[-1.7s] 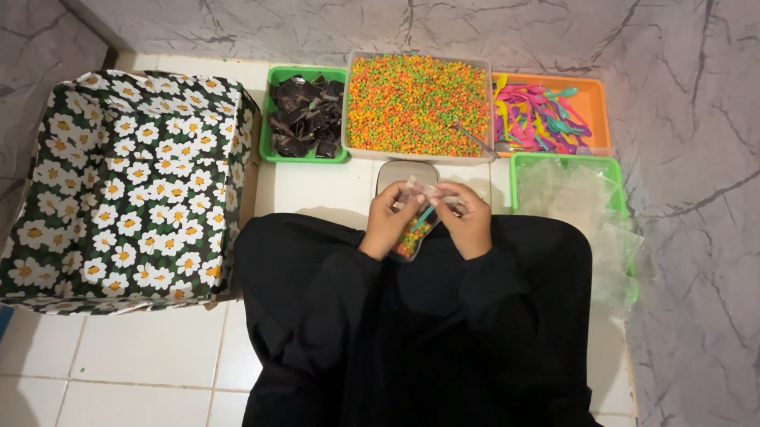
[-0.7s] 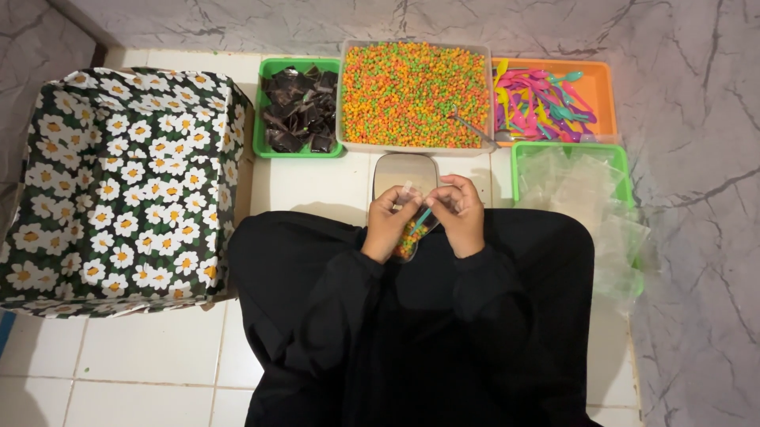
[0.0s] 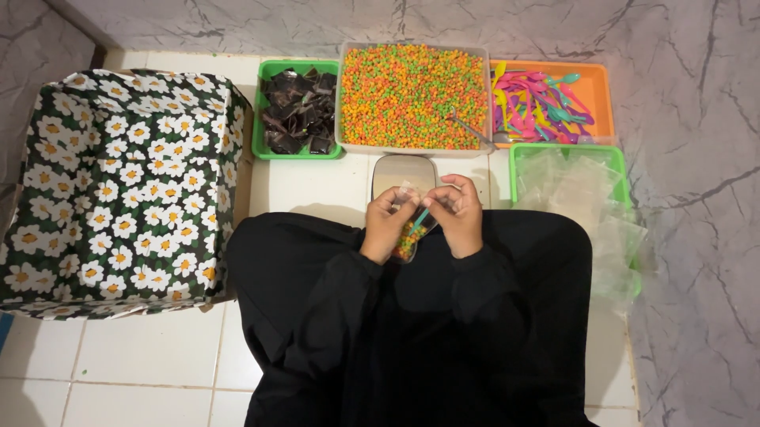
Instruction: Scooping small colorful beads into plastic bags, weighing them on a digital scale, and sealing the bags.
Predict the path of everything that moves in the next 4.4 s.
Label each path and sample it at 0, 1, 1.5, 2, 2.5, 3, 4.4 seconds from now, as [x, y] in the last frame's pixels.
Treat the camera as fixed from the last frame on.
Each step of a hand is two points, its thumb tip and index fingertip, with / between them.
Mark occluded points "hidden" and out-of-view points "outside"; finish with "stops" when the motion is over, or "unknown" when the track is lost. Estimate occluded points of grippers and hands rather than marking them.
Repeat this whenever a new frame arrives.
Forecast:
clear bag of beads with teal spoon: [413, 230] [410, 226] [394, 221] [312, 208] [67, 245] [2, 301] hidden
left hand: [418, 200]/[417, 196] [414, 198]/[414, 194] [397, 192]/[396, 186] [304, 175]/[302, 170] [34, 254]/[30, 251] outside [302, 219]/[294, 208]
right hand: [425, 202]/[444, 179] [422, 200]/[444, 175] [419, 193]/[433, 173] [416, 197]/[420, 189] [431, 216]/[432, 210] [442, 208]/[445, 208] [610, 223]/[619, 214]

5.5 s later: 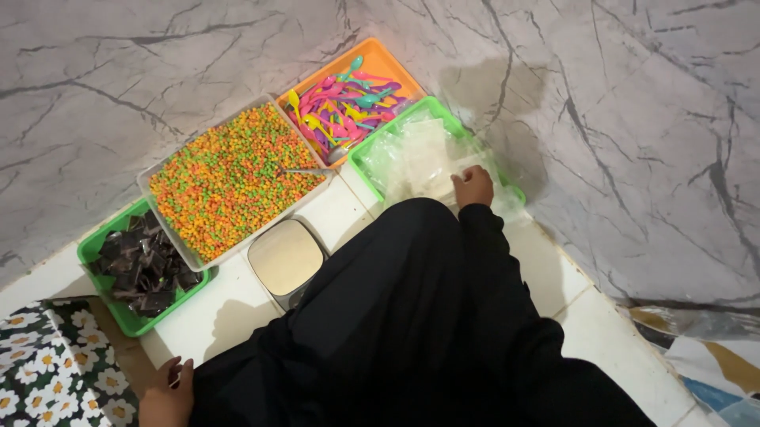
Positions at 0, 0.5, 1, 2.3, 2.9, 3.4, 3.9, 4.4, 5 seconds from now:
clear plastic zip bag: [457, 170] [292, 205] [256, 261] [258, 273] [250, 264] [221, 241] [211, 234] [211, 241] [237, 266]
small pink plastic spoon: hidden hidden hidden hidden hidden hidden hidden [294, 122] [250, 267]
left hand: [189, 364]/[179, 363] [226, 336]/[216, 320] [214, 296]/[202, 289] [282, 291]/[230, 256] [283, 265]/[230, 229] [259, 240]/[203, 215] [243, 237]/[185, 214] [246, 241]/[186, 219] [273, 275]/[208, 241]
right hand: [454, 178]/[464, 180] [338, 197]/[342, 192] [291, 225]/[292, 216] [280, 260]/[267, 250] [261, 263]/[258, 266] [308, 157]/[302, 149] [326, 147]/[328, 147] [310, 137]/[297, 128] [256, 268]/[247, 257]

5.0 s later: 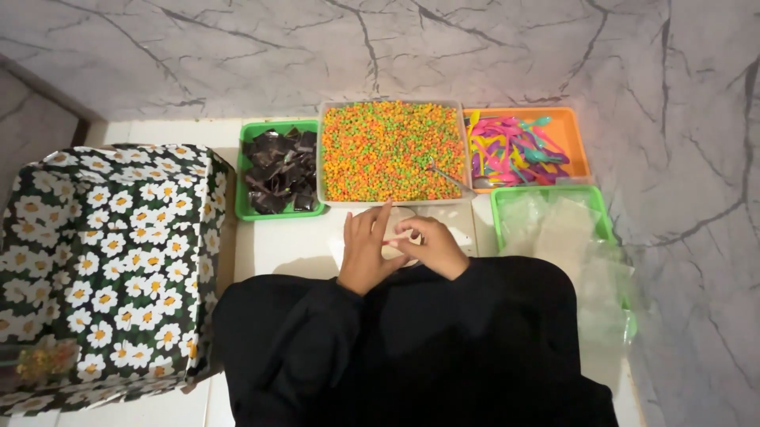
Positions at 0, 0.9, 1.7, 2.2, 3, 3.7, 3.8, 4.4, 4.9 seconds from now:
clear plastic zip bag: [389, 234] [340, 228] [338, 220] [342, 221] [368, 177] [388, 161] [386, 158] [380, 178] [387, 168]
small pink plastic spoon: [395, 241] [340, 241] [326, 218] [331, 219] hidden hidden hidden [381, 175] [381, 167]
metal spoon: [450, 179] [450, 179] [449, 182] [454, 171] [453, 158] [426, 146] [434, 139] [453, 179] [460, 155]
left hand: [410, 260]/[390, 202] [371, 254]/[331, 204] [358, 232]/[326, 200] [361, 232]/[332, 203] [395, 186]/[387, 154] [415, 168]/[391, 135] [407, 167]/[381, 136] [399, 181]/[369, 155] [409, 174]/[397, 144]
right hand: [400, 245]/[397, 231] [467, 205]/[473, 196] [463, 198]/[468, 190] [477, 174]/[474, 173] [494, 153]/[486, 158] [452, 141]/[447, 140] [473, 139]/[469, 136] [478, 184]/[476, 181] [495, 157]/[492, 160]

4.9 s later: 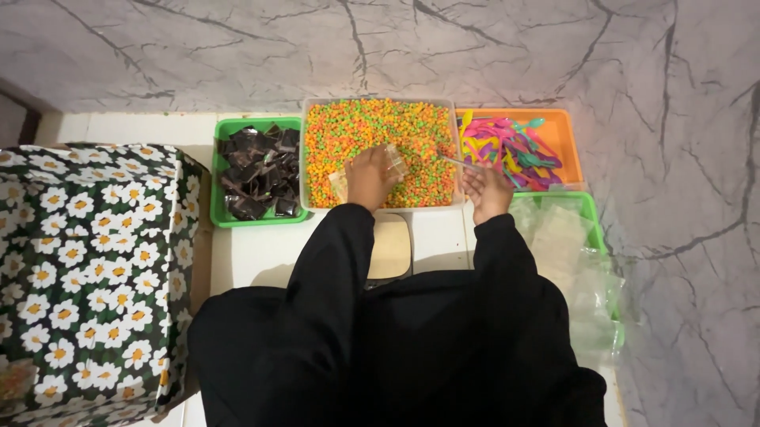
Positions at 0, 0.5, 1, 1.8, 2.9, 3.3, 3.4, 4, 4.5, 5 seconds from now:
clear plastic zip bag: [374, 172] [387, 160] [363, 157] [371, 171] [358, 154] [365, 177] [368, 175] [391, 159] [378, 156] [370, 177]
small pink plastic spoon: [368, 174] [368, 165] [369, 156] hidden [360, 149] [366, 174] [371, 174] hidden hidden hidden
metal spoon: [451, 160] [435, 151] [461, 178] [452, 168] [457, 180] [440, 188] [448, 182] [439, 160] [450, 149] [442, 185]
left hand: [397, 180]/[385, 147] [415, 171]/[396, 136] [379, 168]/[353, 139] [389, 182]/[375, 149] [375, 160]/[343, 141] [382, 179]/[351, 154] [388, 184]/[359, 156] [411, 173]/[391, 143] [390, 156]/[366, 139] [383, 167]/[354, 151]
right hand: [488, 164]/[484, 166] [472, 150]/[466, 149] [476, 174]/[471, 180] [484, 174]/[478, 174] [474, 178]/[471, 182] [460, 195]/[460, 190] [468, 188]/[467, 184] [477, 158]/[473, 161] [491, 158]/[485, 155] [461, 194]/[462, 190]

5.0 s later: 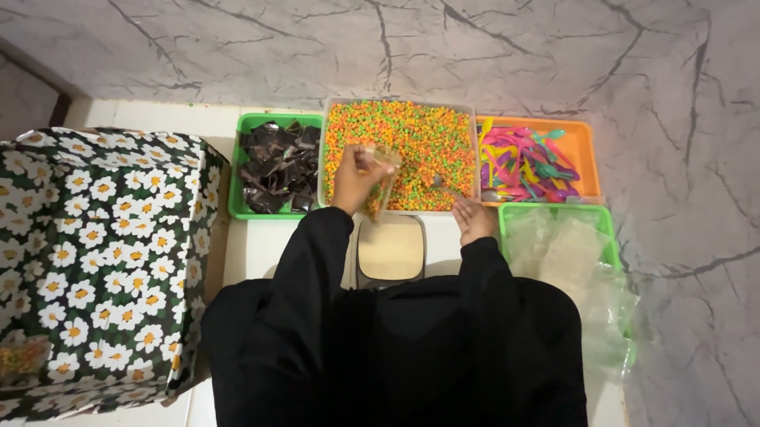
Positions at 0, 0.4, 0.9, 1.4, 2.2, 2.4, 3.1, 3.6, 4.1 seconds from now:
clear plastic zip bag: [380, 178] [391, 176] [397, 168] [380, 174] [404, 210] [396, 210] [396, 193] [399, 188] [396, 197]
metal spoon: [450, 190] [453, 171] [439, 171] [441, 188] hidden hidden hidden hidden hidden
left hand: [394, 169]/[366, 151] [402, 190]/[386, 158] [415, 181]/[388, 150] [396, 175]/[362, 151] [401, 236]/[395, 215] [392, 234]/[380, 214] [371, 202]/[357, 190] [365, 207]/[357, 197] [374, 212]/[370, 202]
right hand: [469, 201]/[470, 196] [491, 181]/[485, 182] [480, 180]/[473, 178] [471, 201]/[477, 201] [423, 197]/[424, 193] [416, 204]/[417, 195] [408, 180]/[409, 184] [411, 182]/[415, 182] [403, 211]/[412, 196]

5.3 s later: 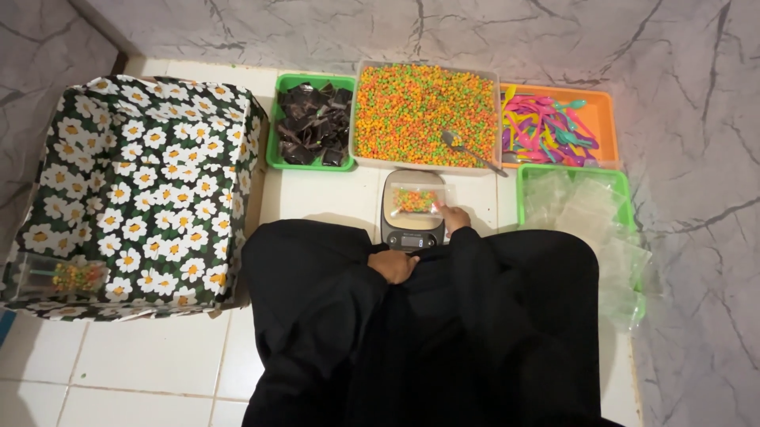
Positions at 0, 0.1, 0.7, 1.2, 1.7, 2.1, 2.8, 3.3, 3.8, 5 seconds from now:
clear plastic zip bag: [417, 200] [416, 202] [412, 202] [412, 202] [412, 202] [427, 185] [410, 165] [397, 155] [395, 159] [413, 175]
left hand: [416, 257]/[403, 269] [414, 260]/[405, 270] [401, 260]/[384, 263] [391, 249]/[381, 248] [341, 216]/[332, 207] [371, 204]/[367, 189] [401, 185]/[392, 168] [395, 164]/[380, 156] [390, 166]/[377, 162] [403, 194]/[397, 170]
right hand: [438, 203]/[447, 209] [437, 203]/[447, 212] [436, 259]/[455, 262] [435, 235]/[450, 229] [442, 214]/[446, 214] [452, 185]/[450, 180] [456, 178]/[459, 172] [460, 188]/[461, 186] [460, 188]/[461, 186] [436, 165]/[448, 146]

